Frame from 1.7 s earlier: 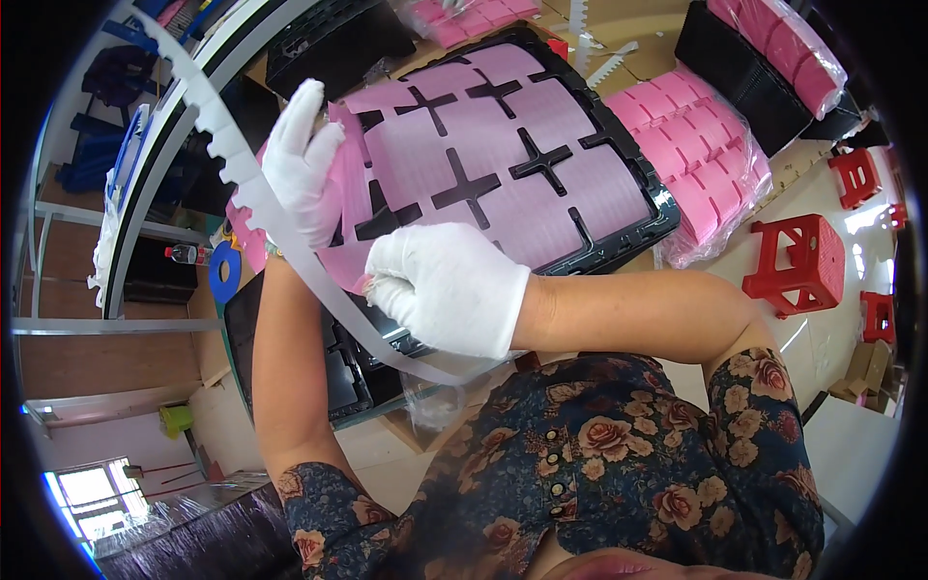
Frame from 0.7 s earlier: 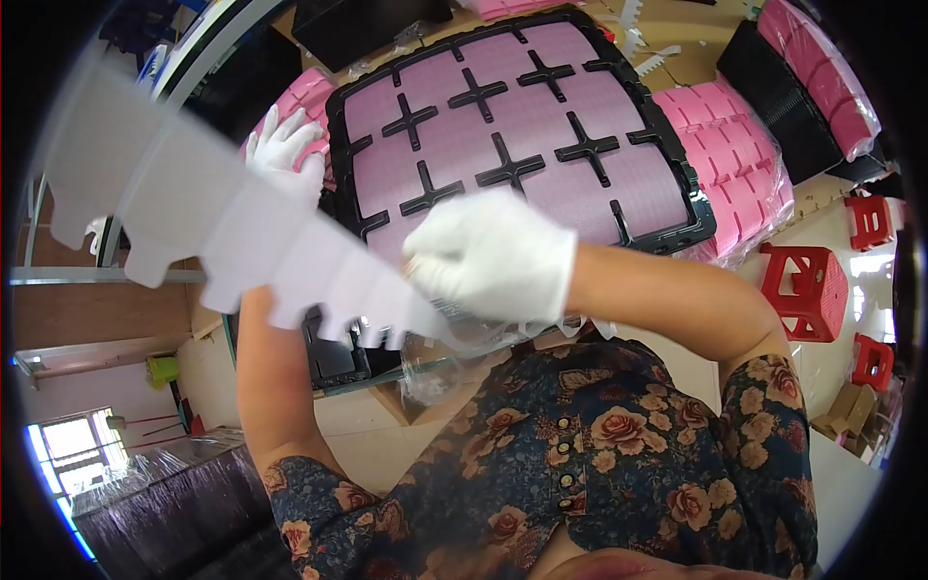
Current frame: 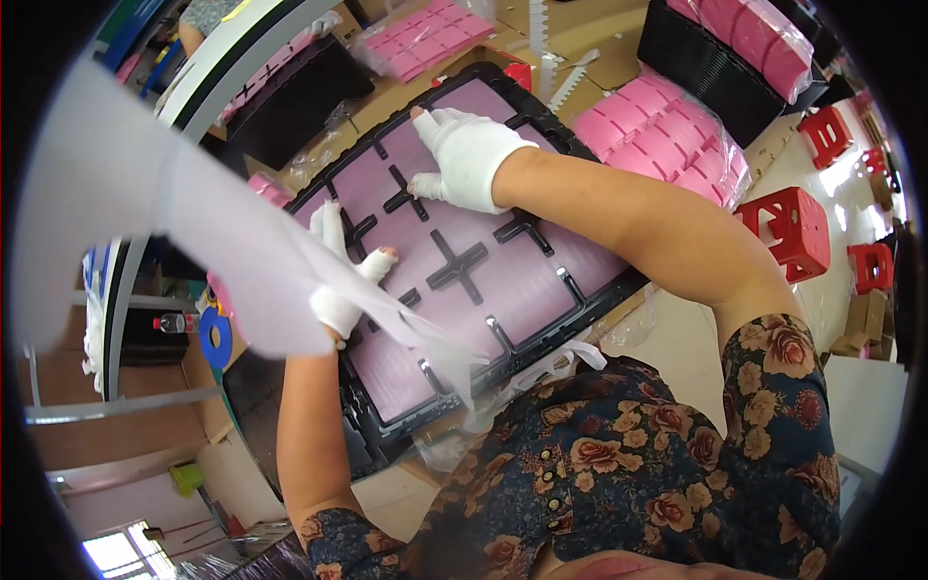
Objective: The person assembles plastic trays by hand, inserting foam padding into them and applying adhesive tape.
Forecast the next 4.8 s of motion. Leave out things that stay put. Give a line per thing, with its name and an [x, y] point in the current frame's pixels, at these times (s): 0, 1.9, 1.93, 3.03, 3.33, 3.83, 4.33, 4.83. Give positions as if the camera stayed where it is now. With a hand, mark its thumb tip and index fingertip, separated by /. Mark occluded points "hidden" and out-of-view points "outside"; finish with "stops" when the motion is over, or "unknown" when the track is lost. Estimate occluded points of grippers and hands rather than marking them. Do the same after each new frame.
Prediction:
black plastic tray: [442, 246] [375, 289] [371, 291] [300, 381] [312, 366] [262, 426] stops
pink foam sheet: [435, 239] [370, 260] [365, 262] hidden hidden hidden hidden hidden
long white tape strip: [246, 254] [706, 135] [696, 117] [597, 191] [521, 191] [436, 252] [476, 295] [397, 232]
left hand: [389, 250]/[324, 203] [452, 354]/[431, 344] [451, 354]/[431, 345] [306, 441]/[312, 449] [320, 429]/[302, 455] [283, 417]/[264, 421] outside/[248, 118] [106, 385]/[226, 103]
right hand: [415, 180]/[424, 109] [726, 222]/[630, 144] [738, 194]/[650, 112] [597, 255]/[554, 225] [554, 290]/[528, 265] [497, 339]/[484, 334] [491, 361]/[486, 353] [513, 343]/[504, 352]

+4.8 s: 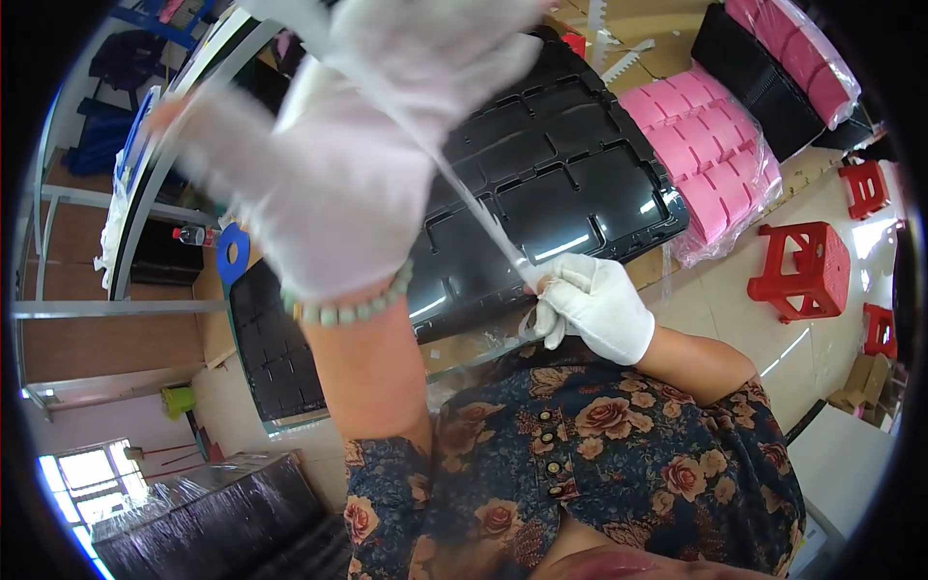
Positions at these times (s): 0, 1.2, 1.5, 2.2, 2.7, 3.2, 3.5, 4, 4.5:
long white tape strip: [442, 167] [215, 263] [212, 264] [207, 264] [233, 271] [235, 270] [238, 268] [238, 223] [269, 225]
small white tape tab: hidden [336, 198] [370, 123] [351, 140] stops
small white tape tab: hidden hidden hidden hidden [467, 55] [529, 60] [534, 56] [533, 49] [530, 39]
left hand: [153, 157]/outside [228, 248]/[239, 184] [240, 255]/[254, 196] [221, 252]/[226, 200] [254, 250]/[257, 197] [270, 250]/[269, 193] [267, 253]/[271, 192] [275, 236]/[276, 169] [278, 222]/[282, 173]
right hand: [541, 280]/[528, 292] [367, 172]/[362, 186] [372, 110]/[375, 109] [310, 235]/[324, 241] [471, 58]/[476, 53] [530, 58]/[530, 50] [533, 55]/[539, 49] [438, 97]/[440, 82] [348, 246]/[340, 232]

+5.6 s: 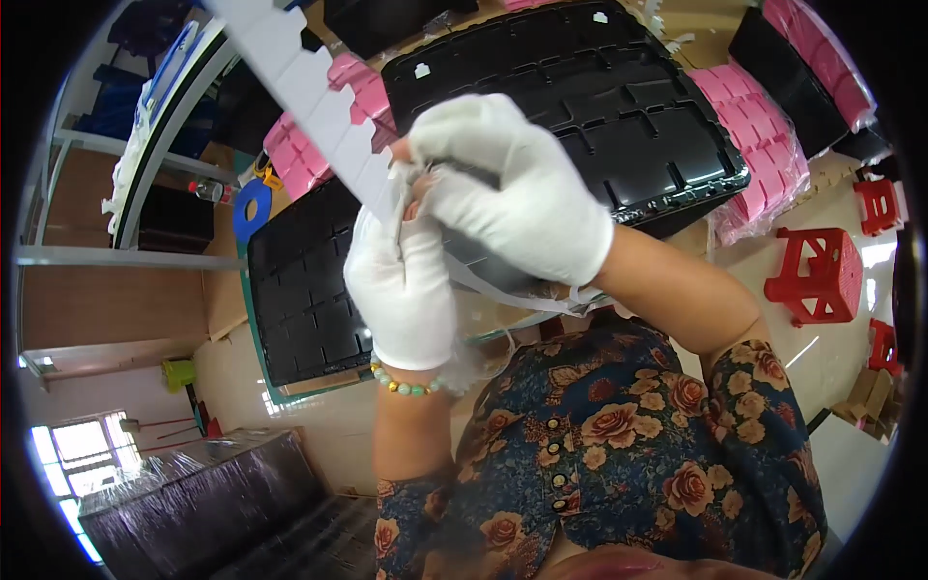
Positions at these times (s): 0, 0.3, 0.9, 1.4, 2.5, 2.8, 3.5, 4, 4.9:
long white tape strip: [370, 174] [402, 156] [376, 147] stops
left hand: [417, 202]/[408, 164] [438, 195]/[424, 163] [601, 362]/[615, 349] [621, 203]/[617, 181] [653, 214]/[637, 183] [646, 212]/[637, 185] [627, 226]/[625, 199] [632, 222]/[626, 200] [540, 190]/[532, 151]
right hand: [434, 173]/[430, 151] [453, 201]/[460, 191] [679, 141]/[686, 145] [678, 154]/[661, 148] [698, 150]/[681, 145] [685, 145]/[677, 147] [663, 139]/[667, 137] [668, 141]/[675, 134] outside

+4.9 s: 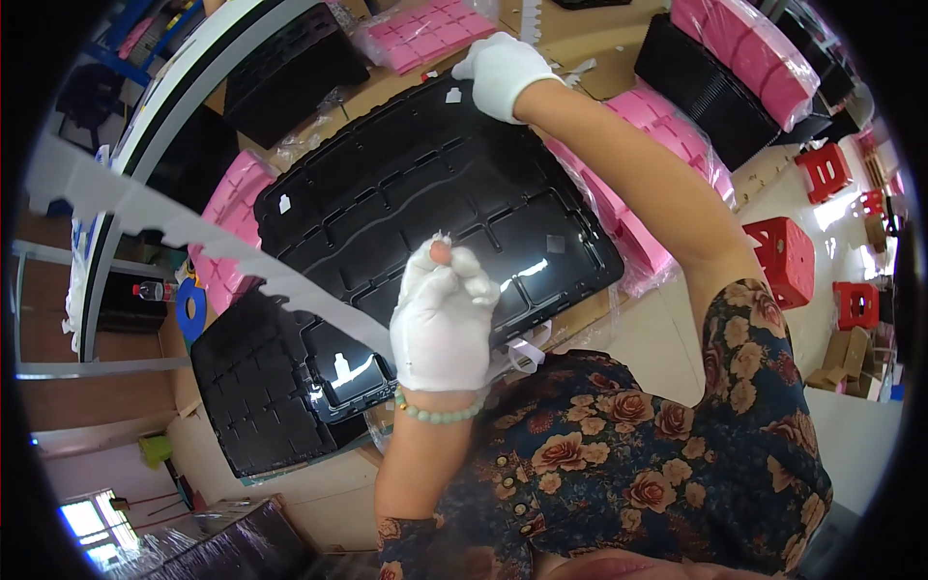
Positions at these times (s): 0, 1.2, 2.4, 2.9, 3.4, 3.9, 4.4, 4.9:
long white tape strip: [254, 264] [254, 264] [254, 264] [254, 264] [254, 264] [447, 231] [579, 244] [579, 244]
small white tape tab: [284, 203] [284, 203] [365, 140] hidden hidden hidden hidden hidden
small white tape tab: [342, 365] [342, 365] [342, 365] [380, 323] [414, 285] hidden hidden hidden
left hand: [447, 271]/[435, 243] [341, 327]/[324, 308] [296, 364]/[272, 345] [308, 313]/[323, 295] [335, 340]/[347, 328] [427, 364]/[442, 362] [413, 433]/[420, 429] [392, 476]/[371, 473]
right hand: [473, 92]/[457, 86] [455, 98]/[463, 99] [349, 144]/[343, 140] [347, 317]/[347, 312] [449, 264]/[437, 269] [444, 272]/[447, 264] [492, 391]/[479, 388] [660, 246]/[656, 250]

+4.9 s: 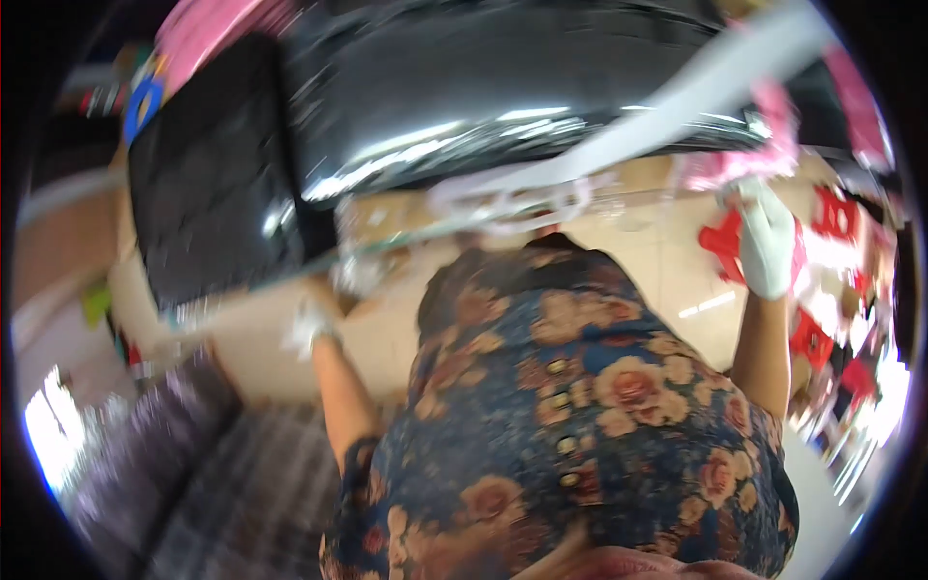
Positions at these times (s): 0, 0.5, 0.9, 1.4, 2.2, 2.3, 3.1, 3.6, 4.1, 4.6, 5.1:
pink foam sheet: hidden [699, 76] [665, 64] [688, 40] outside outside outside outside [466, 12] [487, 27] outside
left hand: [325, 309]/[303, 303] [467, 273]/[464, 271] [665, 66]/[652, 83] outside outside outside outside unknown
right hand: [736, 197]/[724, 193] [701, 161]/[701, 151] [696, 138]/[698, 130] [753, 93]/[745, 75] [397, 56]/[393, 49] [359, 80]/[361, 73] [357, 150]/[369, 147] unknown

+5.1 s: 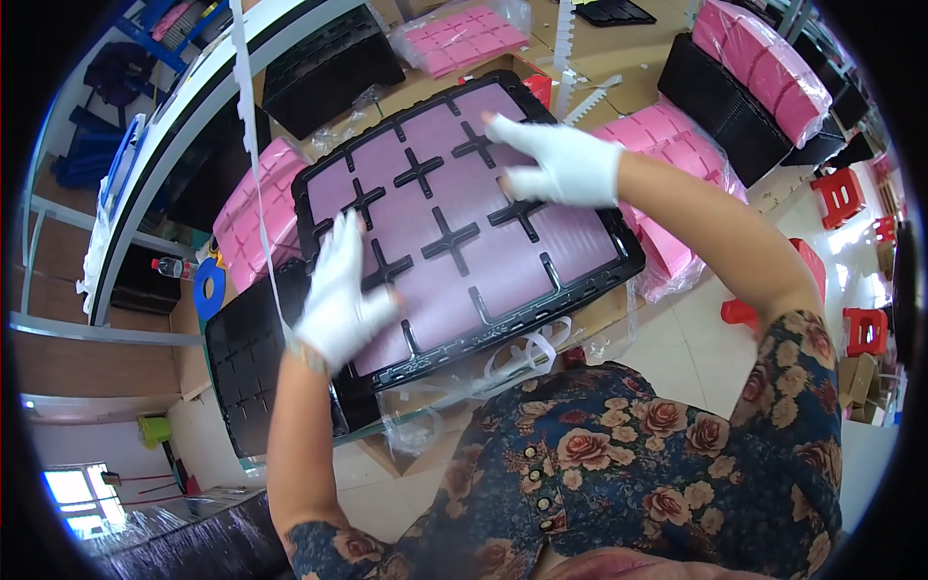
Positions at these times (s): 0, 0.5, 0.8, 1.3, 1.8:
long white tape strip: [257, 174] [257, 174] [257, 174] [586, 113] [546, 125]
left hand: [402, 296]/[351, 216] [425, 402]/[357, 331] [258, 331]/[244, 304] [481, 507]/[452, 383] [421, 386]/[366, 336]
right hand: [509, 183]/[496, 123] [598, 296]/[563, 219] [440, 328]/[391, 250] [509, 248]/[508, 212] [583, 307]/[575, 260]

